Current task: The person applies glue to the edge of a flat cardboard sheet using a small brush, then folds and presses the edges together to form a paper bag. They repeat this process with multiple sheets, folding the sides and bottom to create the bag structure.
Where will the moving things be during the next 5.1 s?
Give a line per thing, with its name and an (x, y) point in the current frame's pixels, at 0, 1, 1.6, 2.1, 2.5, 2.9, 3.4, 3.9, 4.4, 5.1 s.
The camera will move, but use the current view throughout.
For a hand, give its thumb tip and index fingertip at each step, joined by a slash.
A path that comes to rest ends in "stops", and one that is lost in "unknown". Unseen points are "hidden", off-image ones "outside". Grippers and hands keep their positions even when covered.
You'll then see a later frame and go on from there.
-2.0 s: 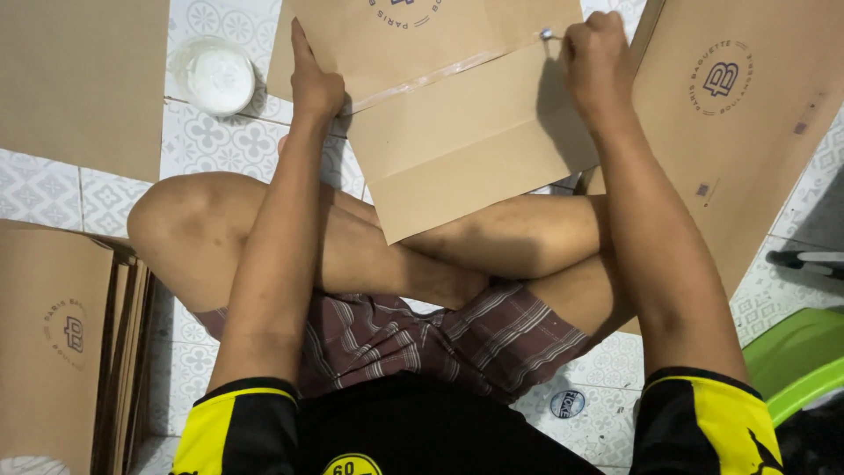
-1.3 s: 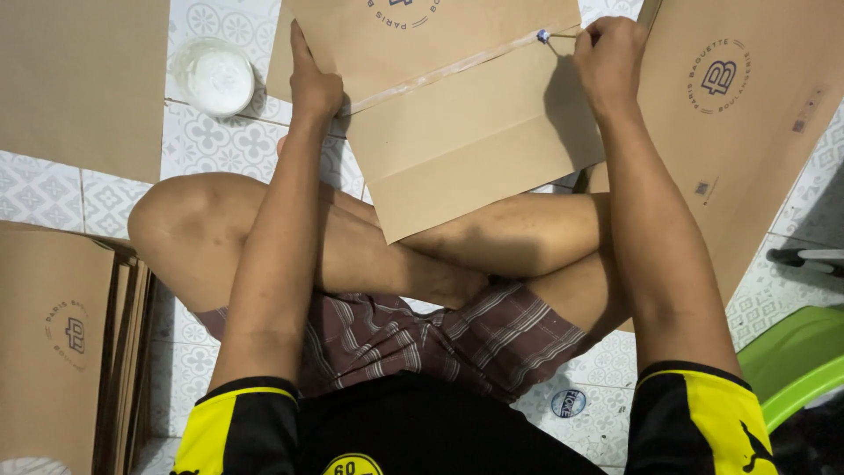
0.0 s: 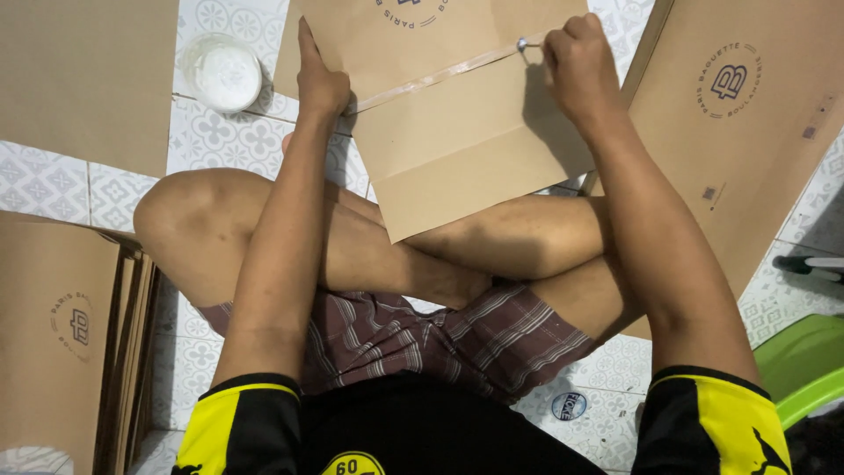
small glue brush with blue tip: (534, 45) (566, 35) (597, 22) (587, 22) (600, 23) (591, 30) (586, 30) (586, 31) (539, 47) (444, 89)
left hand: (326, 77)/(301, 17) (326, 81)/(306, 14) (326, 80)/(307, 15) (326, 78)/(305, 12) (325, 78)/(308, 11) (324, 78)/(315, 13) (325, 77)/(315, 11) (329, 78)/(316, 12) (328, 78)/(306, 13) (337, 78)/(321, 20)
right hand: (553, 45)/(553, 52) (594, 32)/(591, 39) (617, 26)/(617, 41) (614, 17)/(612, 32) (628, 31)/(626, 35) (612, 46)/(605, 41) (599, 34)/(599, 51) (609, 44)/(599, 52) (556, 56)/(551, 58) (457, 100)/(456, 108)

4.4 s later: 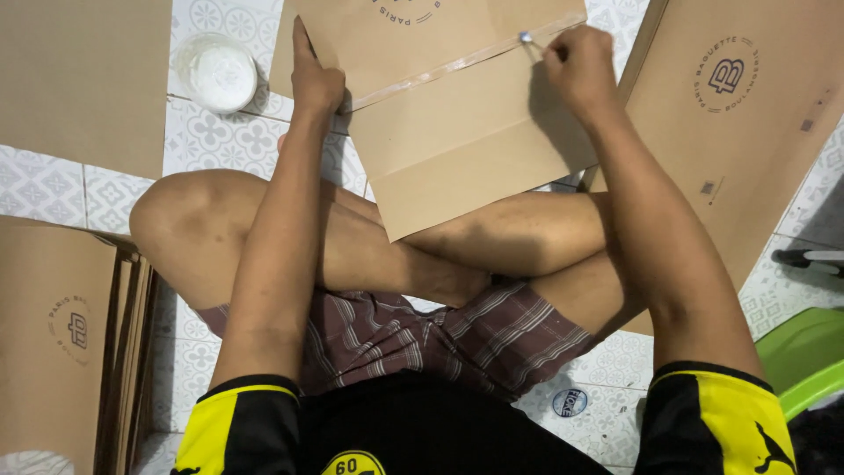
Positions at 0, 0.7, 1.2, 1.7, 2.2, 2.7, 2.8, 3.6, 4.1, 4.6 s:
small glue brush with blue tip: (534, 44) (445, 85) (453, 81) (446, 87) (488, 64) (427, 88) (406, 99) (370, 123) (383, 114) (424, 89)
left hand: (322, 78)/(299, 12) (331, 77)/(314, 19) (332, 78)/(316, 20) (329, 76)/(312, 19) (330, 76)/(313, 19) (341, 85)/(349, 51) (344, 84)/(348, 52) (342, 79)/(342, 50) (341, 82)/(342, 51) (334, 79)/(334, 48)
right hand: (552, 52)/(546, 55) (453, 98)/(452, 106) (462, 100)/(459, 113) (459, 101)/(455, 109) (505, 77)/(497, 79) (437, 99)/(434, 104) (420, 114)/(411, 122) (377, 139)/(374, 140) (393, 132)/(387, 135) (434, 102)/(429, 106)

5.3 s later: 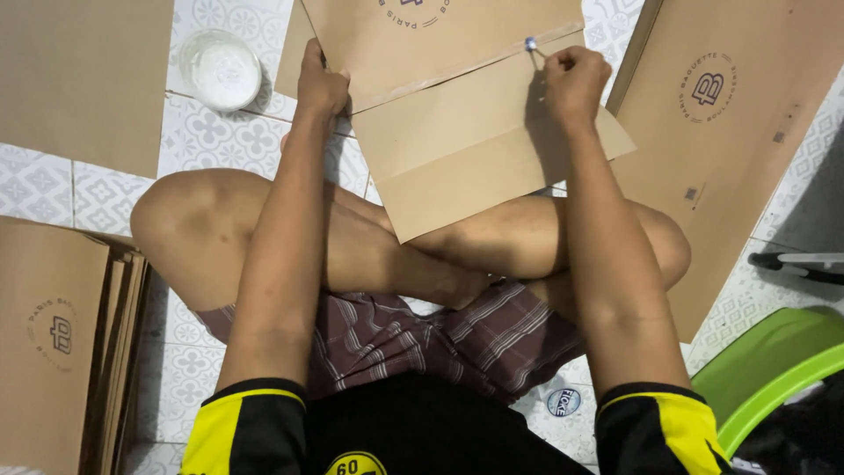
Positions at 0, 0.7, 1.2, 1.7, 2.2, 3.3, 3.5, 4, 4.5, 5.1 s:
small glue brush with blue tip: (538, 51) (604, 6) (281, 51) (250, 88) stops
brown printed paper bag sheet: (466, 74) (458, 61) (447, 54) (438, 52) (438, 64) (443, 46) (443, 47) (447, 53) stops
left hand: (340, 77)/(339, 47) (334, 54)/(298, 10) (360, 155)/(365, 150) (393, 223)/(419, 177) (335, 127)/(339, 121) (327, 61)/(302, 39) (328, 65)/(304, 40) (325, 61)/(308, 41) (311, 53)/(310, 41) (313, 43)/(309, 39)
right hand: (559, 60)/(548, 63) (617, 28)/(604, 43) (265, 48)/(275, 63) (524, 104)/(513, 85) (580, 158)/(572, 122) (556, 67)/(573, 58) (552, 68)/(568, 56) (557, 68)/(570, 60) (562, 65)/(572, 58) (561, 58)/(569, 54)

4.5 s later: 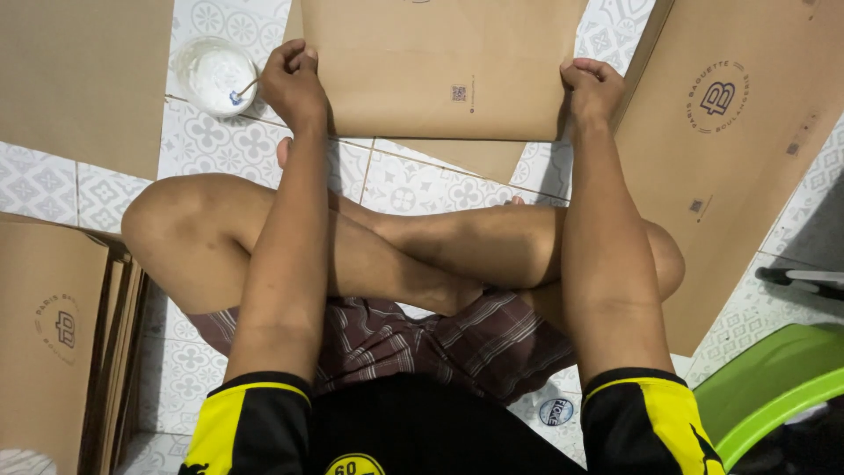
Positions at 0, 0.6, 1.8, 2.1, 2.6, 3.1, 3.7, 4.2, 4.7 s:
brown printed paper bag sheet: (443, 59) (443, 60) (443, 53) (441, 54) (437, 55) (434, 54) (431, 47) stops
left hand: (308, 57)/(307, 46) (310, 48)/(306, 44) (313, 58)/(333, 34) (393, 71)/(389, 41) (397, 78)/(395, 39) (407, 81)/(376, 32) (396, 61)/(375, 13) (405, 67)/(401, 25) (358, 45)/(324, 3)
right hand: (562, 72)/(572, 65) (561, 65)/(570, 61) (561, 65)/(569, 56) (560, 64)/(570, 56) (466, 88)/(477, 56) (462, 88)/(477, 54) (458, 69)/(470, 38) (410, 64)/(419, 21) (490, 58)/(515, 17)

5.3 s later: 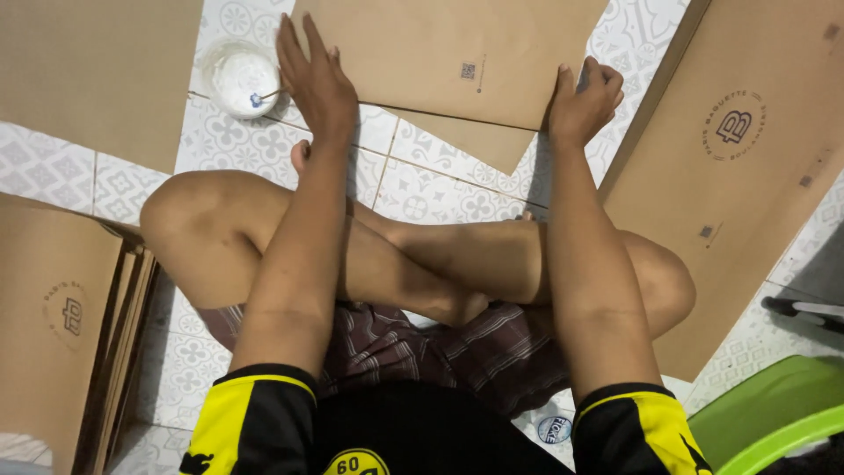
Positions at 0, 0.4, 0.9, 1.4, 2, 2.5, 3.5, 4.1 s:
brown printed paper bag sheet: (451, 51) (454, 50) (454, 44) (450, 38) (452, 41) (447, 40) (473, 29) (487, 40)
left hand: (328, 51)/(306, 14) (332, 72)/(306, 23) (335, 82)/(325, 27) (351, 97)/(379, 31) (431, 80)/(433, 39) (429, 80)/(432, 42) (429, 95)/(433, 58) (421, 98)/(422, 58)
right hand: (567, 67)/(588, 59) (568, 62)/(569, 77) (577, 61)/(597, 57) (567, 62)/(591, 54) (445, 83)/(462, 44) (558, 72)/(571, 36) (591, 34)/(599, 68) (443, 159)/(447, 182)

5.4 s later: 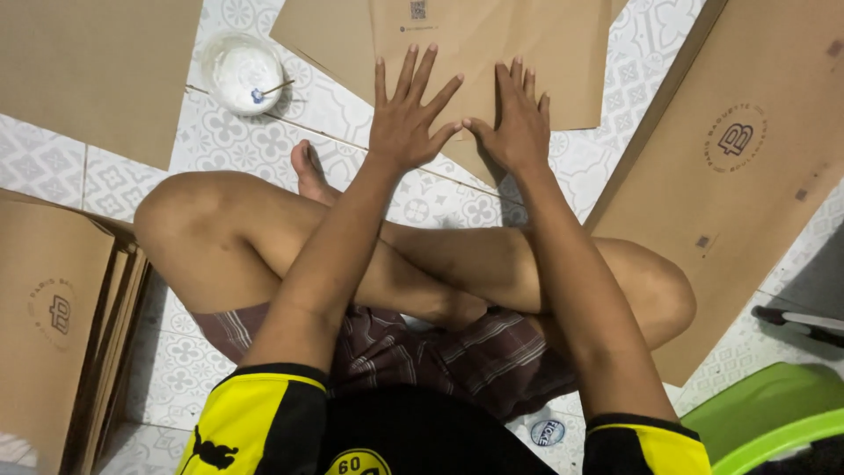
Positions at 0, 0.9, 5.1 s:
left hand: (466, 124)/(466, 72) (474, 121)/(464, 73) (497, 114)/(492, 77)

